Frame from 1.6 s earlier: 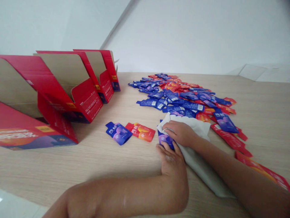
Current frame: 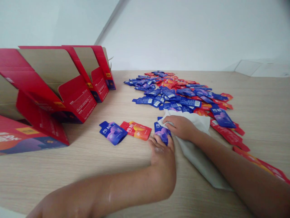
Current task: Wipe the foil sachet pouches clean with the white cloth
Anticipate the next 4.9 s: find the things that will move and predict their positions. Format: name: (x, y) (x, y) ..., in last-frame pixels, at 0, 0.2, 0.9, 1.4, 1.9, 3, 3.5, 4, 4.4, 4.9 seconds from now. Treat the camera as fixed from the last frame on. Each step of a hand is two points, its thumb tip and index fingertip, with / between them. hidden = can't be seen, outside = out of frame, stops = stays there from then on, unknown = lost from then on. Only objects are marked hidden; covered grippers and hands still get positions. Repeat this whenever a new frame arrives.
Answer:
right hand: (166, 126)/(163, 125) (164, 126)/(160, 127) (164, 128)/(161, 129) (165, 133)/(161, 134) (165, 131)/(162, 132) (166, 126)/(162, 127) (167, 125)/(165, 127) (164, 130)/(161, 132) (167, 124)/(164, 126) (164, 127)/(161, 129)

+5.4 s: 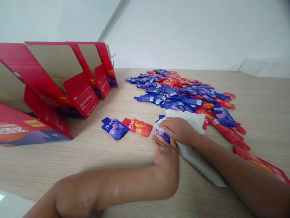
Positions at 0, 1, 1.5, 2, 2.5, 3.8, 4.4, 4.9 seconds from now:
right hand: (164, 125)/(161, 127) (167, 121)/(164, 123) (165, 126)/(161, 128) (166, 122)/(163, 123) (168, 121)/(165, 122) (164, 126)/(161, 128) (167, 120)/(164, 121) (166, 123)/(163, 125)

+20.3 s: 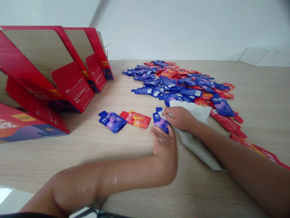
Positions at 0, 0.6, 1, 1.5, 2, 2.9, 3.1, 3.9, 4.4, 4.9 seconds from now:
right hand: (166, 116)/(163, 117) (165, 118)/(161, 119) (166, 116)/(162, 118) (166, 116)/(162, 118) (166, 116)/(162, 117) (166, 121)/(162, 124) (165, 122)/(162, 124) (162, 116)/(162, 118) (163, 115)/(164, 117) (162, 120)/(162, 123)

